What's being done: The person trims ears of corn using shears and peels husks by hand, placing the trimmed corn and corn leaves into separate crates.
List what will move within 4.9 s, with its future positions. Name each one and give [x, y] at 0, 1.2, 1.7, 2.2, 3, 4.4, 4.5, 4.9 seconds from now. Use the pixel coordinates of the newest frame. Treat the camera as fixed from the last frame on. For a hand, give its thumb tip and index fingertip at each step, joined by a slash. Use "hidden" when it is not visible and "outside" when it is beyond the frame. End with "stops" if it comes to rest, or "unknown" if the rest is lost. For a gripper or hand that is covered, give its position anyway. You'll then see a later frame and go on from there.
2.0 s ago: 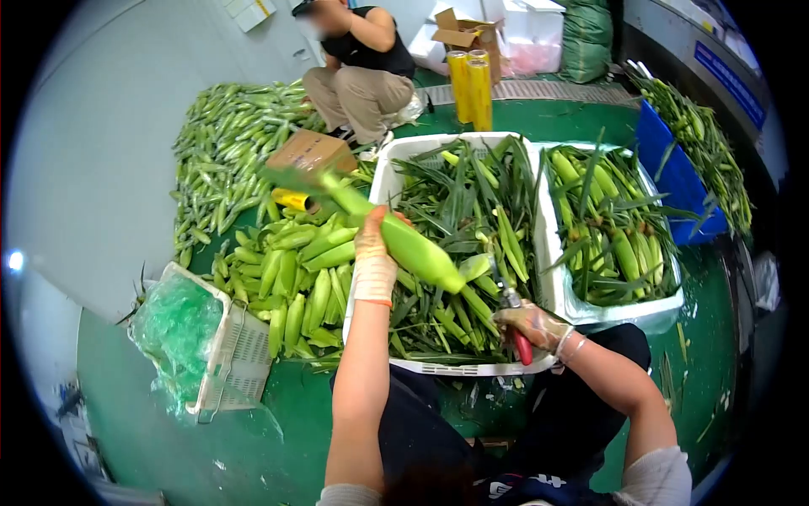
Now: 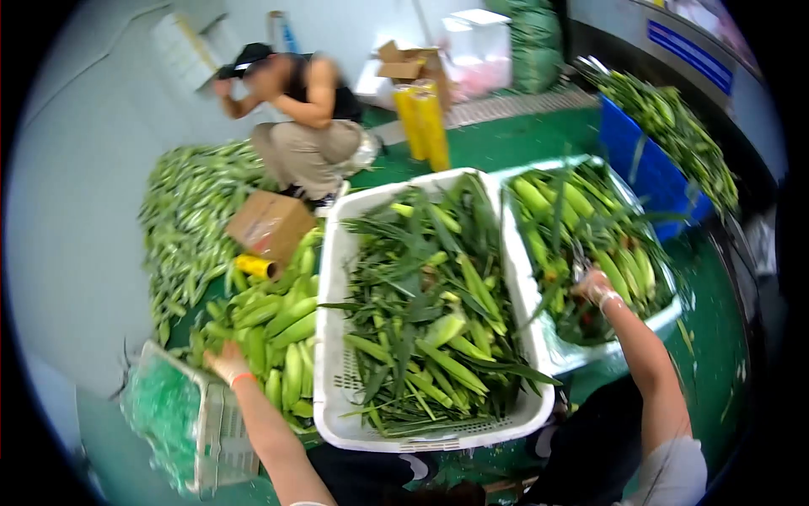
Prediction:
red-handled shears: [580, 266] [560, 319] [449, 377] [469, 352] [428, 327] [465, 322] [445, 357] [452, 370]
green ear of corn: hidden [489, 262] [349, 323] [340, 351] [390, 384] [344, 363] [376, 361] [407, 352]
left hand: [210, 345]/[208, 344] [469, 307]/[469, 288] [303, 315]/[313, 309] [290, 317]/[318, 318] [371, 345]/[362, 320] [294, 312]/[326, 311] [326, 308]/[360, 304] [419, 353]/[406, 330]
right hand: [569, 290]/[586, 279] [541, 336]/[557, 294] [431, 398]/[443, 366] [440, 378]/[448, 365] [408, 358]/[416, 323] [459, 343]/[471, 313] [426, 379]/[436, 344] [439, 398]/[452, 355]

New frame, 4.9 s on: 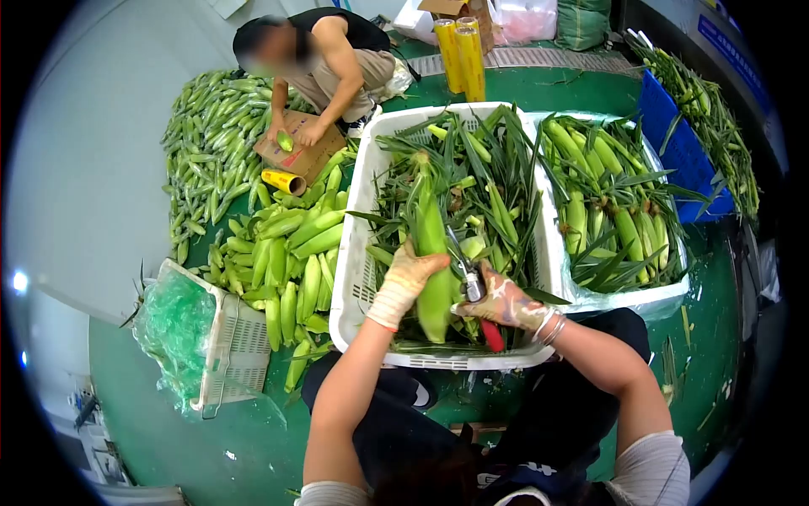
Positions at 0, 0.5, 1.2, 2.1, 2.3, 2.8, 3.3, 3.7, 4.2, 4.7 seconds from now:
red-handled shears: [473, 283] [498, 263] [583, 208] [588, 209] [570, 216] [555, 198] [459, 280] [460, 251] [484, 259] [454, 275]
green ear of corn: [432, 259] [401, 272] [307, 216] hidden hidden hidden hidden hidden hidden hidden
green ear of corn: hidden hidden hidden hidden hidden [496, 164] [352, 210] [375, 221] [356, 242] [405, 238]
left hand: [444, 260]/[433, 239] [416, 285]/[415, 256] [266, 219]/[279, 215] [462, 259]/[462, 257] [454, 249]/[454, 251] [491, 212]/[484, 200] [289, 210]/[306, 207] [312, 214]/[324, 217] [299, 202]/[317, 212] [392, 205]/[389, 205]
right hand: [458, 309]/[474, 269] [485, 294]/[490, 290] [569, 213]/[577, 215] [574, 224]/[588, 216] [569, 229]/[589, 217] [545, 218]/[560, 188] [439, 301]/[461, 264] [448, 272]/[462, 259] [472, 283]/[479, 260] [430, 296]/[453, 264]

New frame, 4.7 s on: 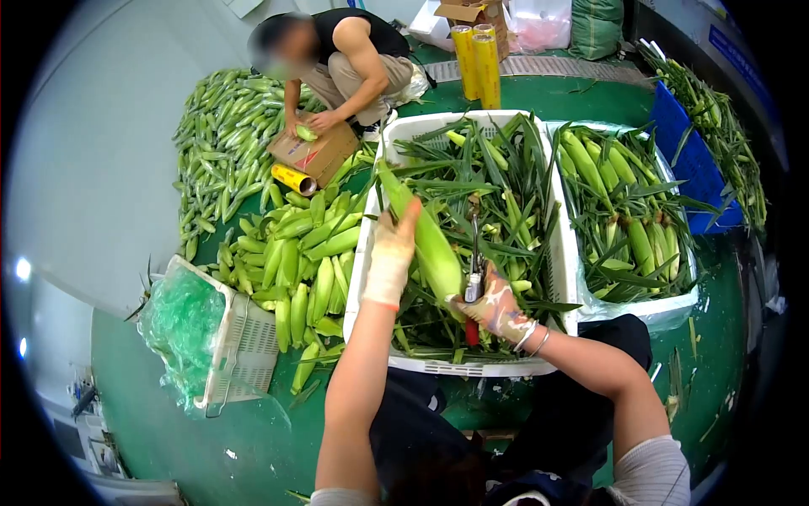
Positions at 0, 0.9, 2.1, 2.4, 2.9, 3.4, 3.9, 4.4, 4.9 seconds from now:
red-handled shears: [474, 281] [490, 275] [630, 198] [585, 240] [530, 213] [485, 259] [459, 276] [488, 277] [528, 249]
green ear of corn: [427, 243] [416, 308] hidden hidden hidden hidden hidden hidden hidden
green ear of corn: [582, 161] [582, 161] [587, 141] [495, 292] [412, 240] [408, 236] [398, 228] [420, 255] [411, 250]
left hand: [416, 209]/[411, 209] [443, 282]/[446, 286] [443, 197]/[440, 174] [512, 311]/[515, 258] [373, 245]/[375, 228] [318, 222]/[333, 221] [329, 227]/[344, 222] [355, 208]/[383, 212] [312, 228]/[324, 222]
right hand: [450, 302]/[473, 270] [481, 298]/[475, 286] [625, 198]/[634, 191] [573, 232]/[570, 205] [510, 226]/[512, 181] [462, 286]/[473, 265] [439, 291]/[464, 262] [467, 299]/[475, 279] [506, 270]/[514, 264]

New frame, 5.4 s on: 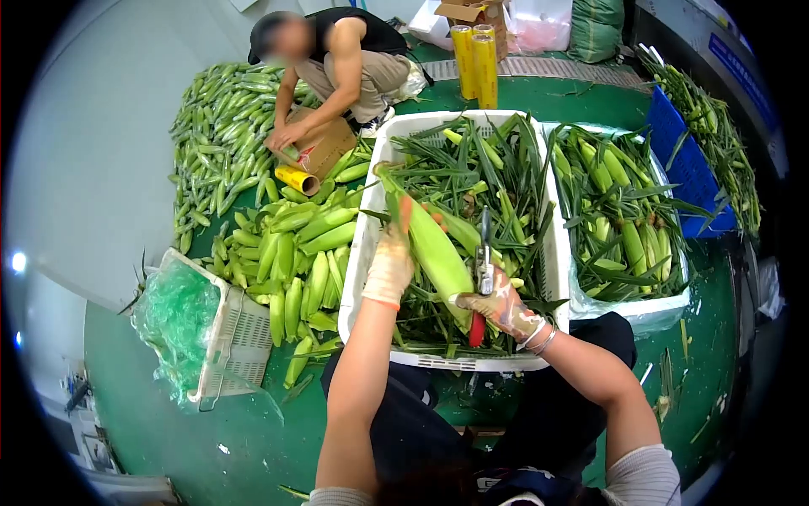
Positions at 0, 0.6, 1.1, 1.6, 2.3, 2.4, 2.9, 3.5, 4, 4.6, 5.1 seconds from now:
red-handled shears: [484, 272] [497, 286] [534, 286] [615, 172] [592, 232] [557, 243] [477, 314] [480, 276] [466, 276] [474, 278] [458, 293]
green ear of corn: [432, 253] [420, 306] [317, 251] [295, 229] stops
green ear of corn: [597, 168] [597, 168] [597, 168] [597, 168] [543, 224] [480, 264] [386, 224] [379, 238] [401, 273] [413, 282] [397, 272]
left hand: [408, 204]/[425, 212] [452, 278]/[451, 280] [298, 212]/[309, 216] [259, 152]/[268, 166] [550, 238]/[557, 197] [532, 259]/[538, 228] [333, 203]/[357, 202] [361, 207]/[357, 208] [422, 263]/[399, 234] [433, 282]/[423, 257] [409, 249]/[403, 235]
right hand: [454, 300]/[464, 270] [487, 314]/[495, 288] [517, 302]/[536, 294] [612, 182]/[625, 181] [589, 242]/[593, 205] [559, 248]/[560, 212] [466, 335]/[490, 301] [459, 297]/[470, 287] [451, 300]/[469, 269] [464, 294]/[454, 285] [443, 314]/[451, 289]

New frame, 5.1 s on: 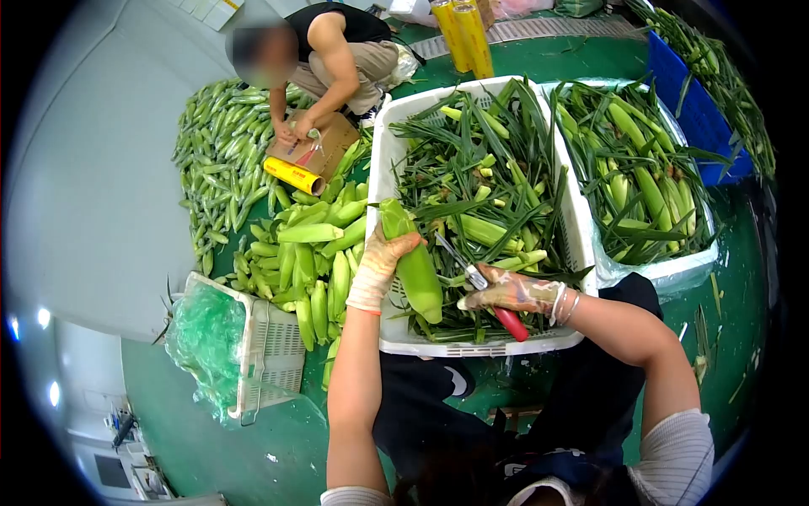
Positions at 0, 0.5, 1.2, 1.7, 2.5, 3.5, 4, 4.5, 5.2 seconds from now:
red-handled shears: [477, 278] [555, 210] [666, 195] [533, 202] [506, 248] [491, 252] [537, 256] [581, 233] [639, 137]
green ear of corn: [412, 263] [339, 219] hidden hidden hidden hidden hidden hidden hidden
green ear of corn: [650, 196] [650, 196] [626, 172] [410, 228] [390, 234] [437, 253] [412, 285] hidden hidden
left hand: [418, 239]/[411, 225] [292, 223]/[304, 216] [403, 199]/[409, 203] [320, 219]/[342, 217] [316, 213]/[331, 210] [450, 258]/[423, 232] [397, 308]/[383, 274] [229, 296]/[226, 294] [480, 266]/[477, 256]
right hand: [462, 304]/[470, 274] [546, 228]/[553, 220] [653, 211]/[665, 194] [511, 233]/[518, 217] [483, 273]/[502, 249] [477, 276]/[482, 250] [514, 268]/[513, 232] [569, 243]/[580, 211] [643, 149]/[650, 145]

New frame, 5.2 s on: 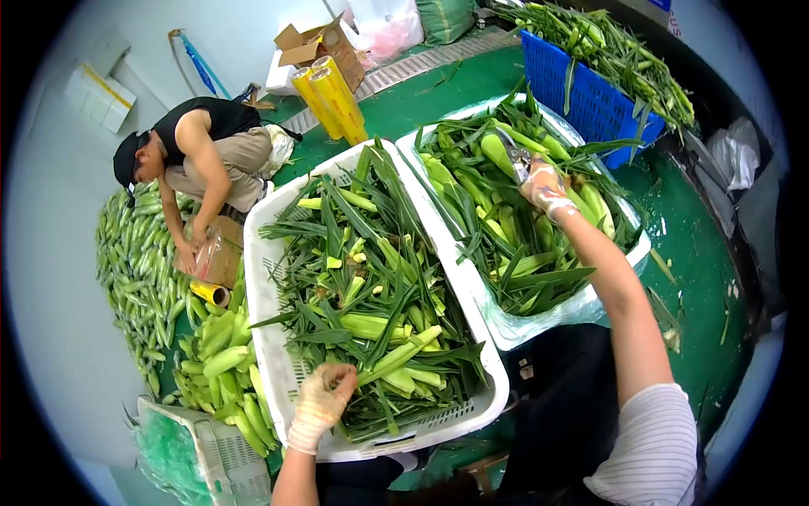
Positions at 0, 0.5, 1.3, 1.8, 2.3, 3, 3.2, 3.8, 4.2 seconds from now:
red-handled shears: [520, 162] [308, 277] [366, 370] [356, 306] [343, 370] [372, 369] [377, 379] [450, 305] [560, 189]
green ear of corn: [501, 154] [393, 307] [266, 352] [305, 369] [307, 370] [325, 385] [304, 397] [202, 362] [227, 357]
left hand: [354, 379]/[349, 369] [335, 321]/[311, 294] [187, 367]/[202, 362] [212, 356]/[244, 350] [214, 331]/[241, 334] [331, 399]/[317, 368] [306, 408]/[309, 383] [168, 371]/[177, 362] [182, 355]/[185, 352]
right hand: [527, 174]/[535, 164] [291, 333]/[310, 283] [358, 395]/[374, 388] [325, 308]/[333, 294] [330, 399]/[344, 364] [372, 402]/[384, 386] [374, 415]/[381, 400] [436, 334]/[455, 317] [567, 208]/[576, 187]

